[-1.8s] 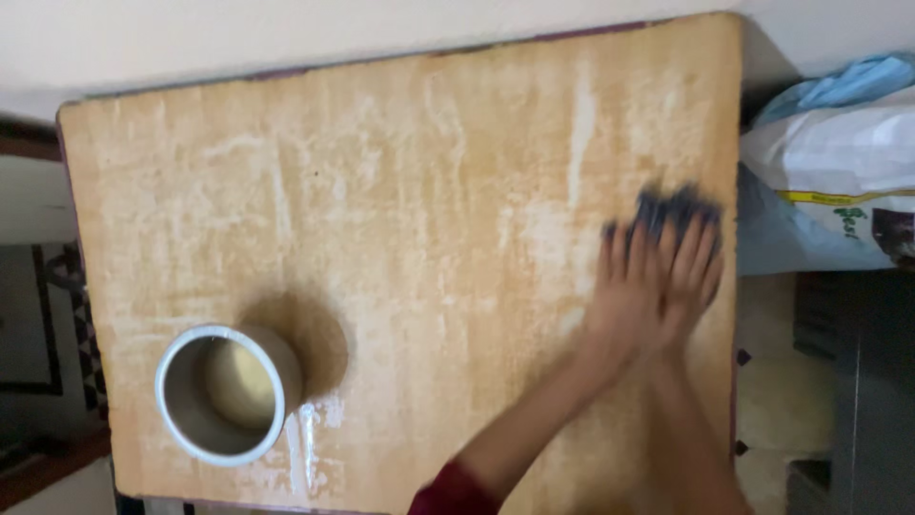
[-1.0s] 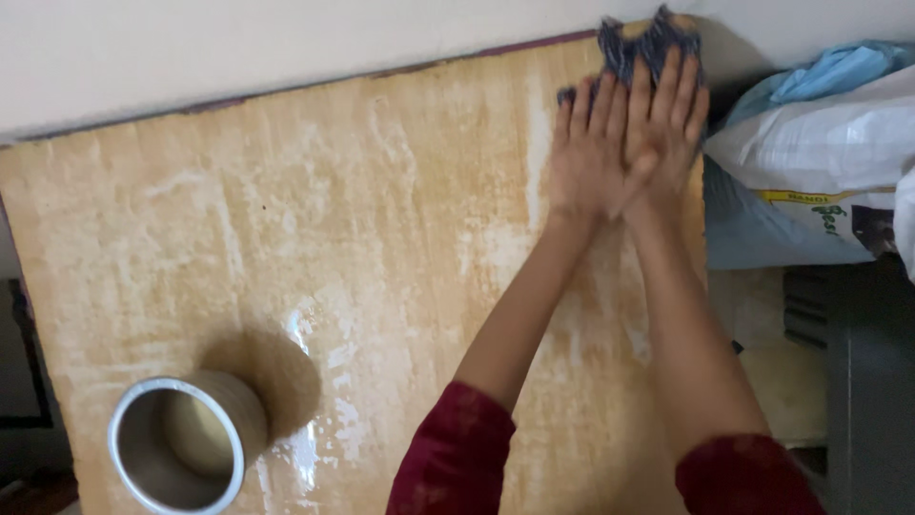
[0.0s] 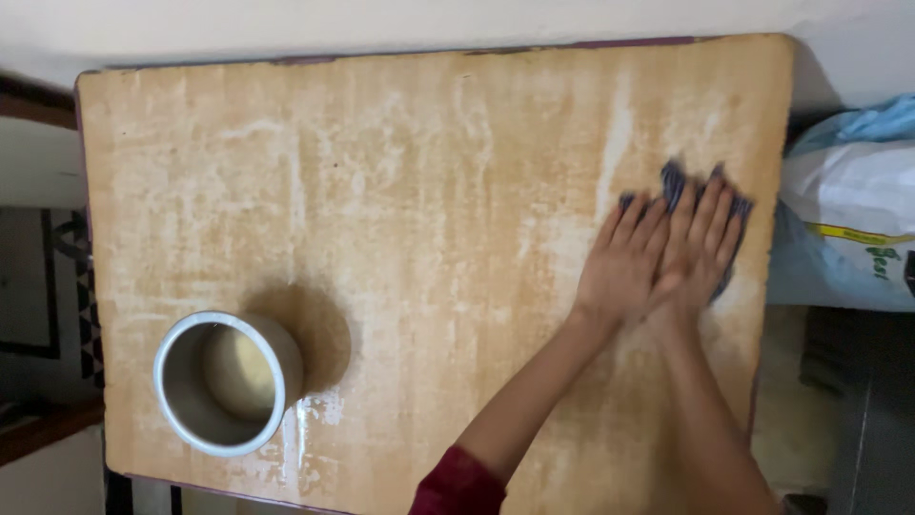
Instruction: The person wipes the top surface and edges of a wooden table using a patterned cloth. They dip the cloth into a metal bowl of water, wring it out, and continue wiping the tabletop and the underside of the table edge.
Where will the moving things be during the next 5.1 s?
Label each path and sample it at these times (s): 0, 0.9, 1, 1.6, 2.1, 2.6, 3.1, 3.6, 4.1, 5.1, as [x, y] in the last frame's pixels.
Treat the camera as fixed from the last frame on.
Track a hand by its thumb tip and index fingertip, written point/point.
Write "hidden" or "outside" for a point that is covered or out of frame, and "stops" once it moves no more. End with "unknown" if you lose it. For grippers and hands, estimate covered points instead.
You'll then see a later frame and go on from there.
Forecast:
dark blue patterned cloth: [693, 222] [517, 320] [597, 321] [510, 401] [564, 405] [606, 435] [570, 418] [423, 350] [90, 398] [164, 438]
metal bowl: [226, 382] [226, 382] [226, 382] [226, 382] [247, 362] [462, 258] [599, 252] [498, 278] stops
left hand: [681, 275]/[662, 214] [543, 381]/[524, 347] [616, 379]/[581, 322] [251, 453]/[265, 427] [257, 408]/[269, 399] [428, 313]/[436, 304] [557, 306]/[540, 269] [306, 432]/[304, 402] [78, 483]/[54, 461] [160, 475]/[146, 446]
right hand: [659, 225]/[694, 181] [508, 345]/[505, 308] [587, 349]/[587, 309] [477, 390]/[516, 353] [541, 399]/[569, 359] [574, 422]/[626, 397] [533, 417]/[577, 381] [396, 336]/[438, 305] [50, 412]/[54, 366] [129, 469]/[151, 416]

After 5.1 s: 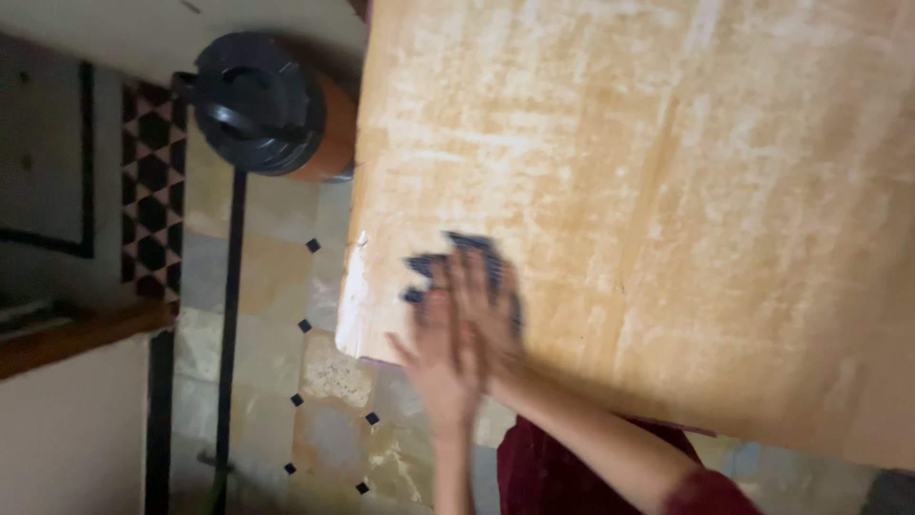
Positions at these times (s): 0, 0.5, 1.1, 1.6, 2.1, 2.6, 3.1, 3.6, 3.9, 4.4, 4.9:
dark blue patterned cloth: [463, 286] [589, 296] outside [506, 292] [847, 176] [635, 76] [852, 59] [527, 151] outside outside outside
left hand: [468, 327]/[443, 292] [609, 344]/[584, 294] outside [516, 329]/[474, 299] [810, 251]/[792, 201] [516, 191]/[494, 157] [412, 54]/[392, 24] [422, 14]/outside [428, 10]/outside [431, 13]/[379, 0] [436, 3]/outside
right hand: [415, 318]/[437, 260] [576, 336]/[589, 283] outside [497, 280]/[474, 249] [812, 181]/[855, 148] [560, 106]/[624, 29] [805, 62]/[880, 10] [513, 182]/[494, 124] outside outside outside

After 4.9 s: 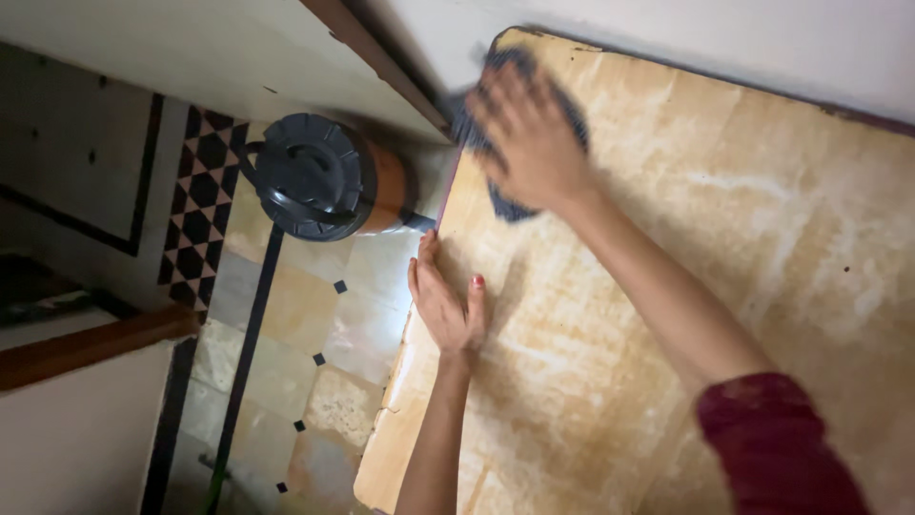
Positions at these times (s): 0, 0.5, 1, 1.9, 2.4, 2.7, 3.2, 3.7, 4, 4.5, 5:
dark blue patterned cloth: [518, 132] [488, 222] [538, 199] [539, 240] [686, 226] [561, 388] [654, 233] [720, 433] [565, 316] outside [411, 383]
left hand: [478, 275]/[428, 237] [477, 272]/[431, 235] [476, 266]/[434, 231] [492, 274]/[449, 232] [495, 279]/[456, 238] [484, 276]/[449, 235] [488, 292]/[448, 247] [509, 476]/[513, 447] [457, 464]/[450, 416] outside [379, 461]/[366, 409]
right hand: [474, 163]/[469, 102] [468, 237]/[441, 187] [514, 225]/[504, 170] [499, 254]/[517, 202] [645, 218]/[698, 179] [533, 397]/[548, 350] [616, 220]/[660, 181] [687, 420]/[739, 406] [525, 305]/[556, 273] [601, 510]/[652, 483] [371, 393]/[381, 343]

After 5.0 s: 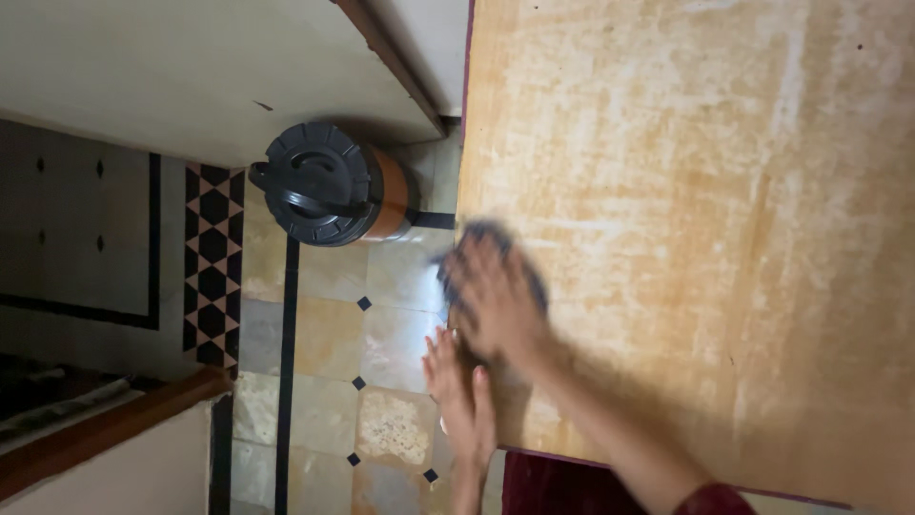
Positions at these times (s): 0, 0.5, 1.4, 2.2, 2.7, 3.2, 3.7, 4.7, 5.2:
dark blue patterned cloth: [489, 283] [743, 408] [564, 412] [770, 351] [804, 454] [548, 381] outside [840, 330] outside
left hand: [482, 365]/[449, 328] [763, 454]/[768, 415] [573, 416]/[544, 382] [781, 377]/[752, 324] [834, 488]/[782, 435] [549, 409]/[515, 377] outside [819, 391]/[791, 341] outside
right hand: [449, 310]/[448, 247] [726, 458]/[716, 394] [554, 445]/[524, 401] [733, 392]/[728, 330] [783, 501]/[766, 440] [538, 423]/[506, 379] outside [808, 363]/[821, 312] outside

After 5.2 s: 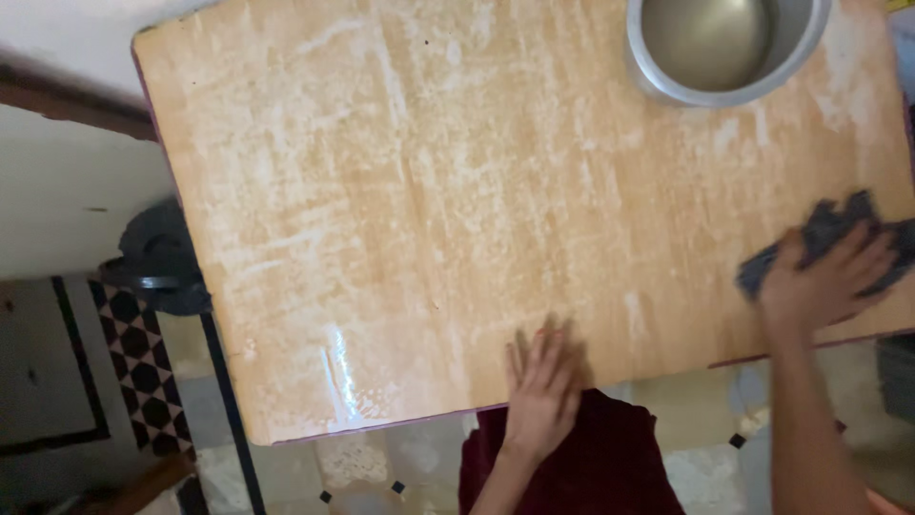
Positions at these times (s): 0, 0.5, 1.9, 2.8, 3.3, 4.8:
dark blue patterned cloth: [826, 255] [415, 366] [885, 398] outside [893, 345] [742, 267]
left hand: [567, 385]/[578, 342] [465, 465]/[442, 429] [784, 429]/[795, 391] [782, 343]/[783, 359] [775, 355]/[775, 358] [676, 281]/[681, 257]
right hand: [787, 237]/[858, 225] [387, 380]/[388, 338] [857, 414]/[860, 394] [852, 350]/[882, 336] [862, 347]/[902, 348] [702, 262]/[744, 271]

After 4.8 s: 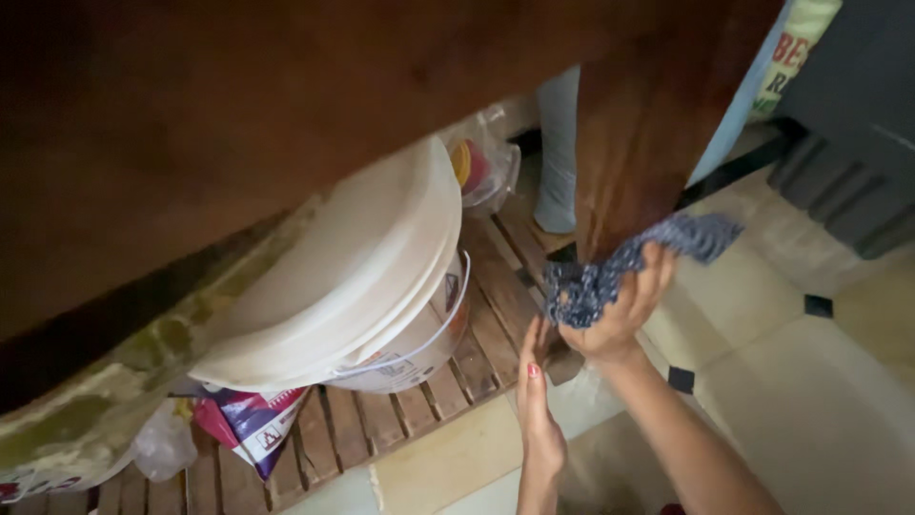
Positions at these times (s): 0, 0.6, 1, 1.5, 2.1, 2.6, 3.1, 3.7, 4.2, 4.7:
dark blue patterned cloth: [629, 267] [580, 344] [571, 372] hidden hidden hidden hidden hidden hidden hidden
left hand: [529, 363]/[536, 319] [558, 378]/[556, 339] [560, 393]/[545, 351] outside/[511, 233] unknown
right hand: [558, 299]/[632, 266] [542, 376]/[559, 349] [567, 385]/[584, 349] unknown

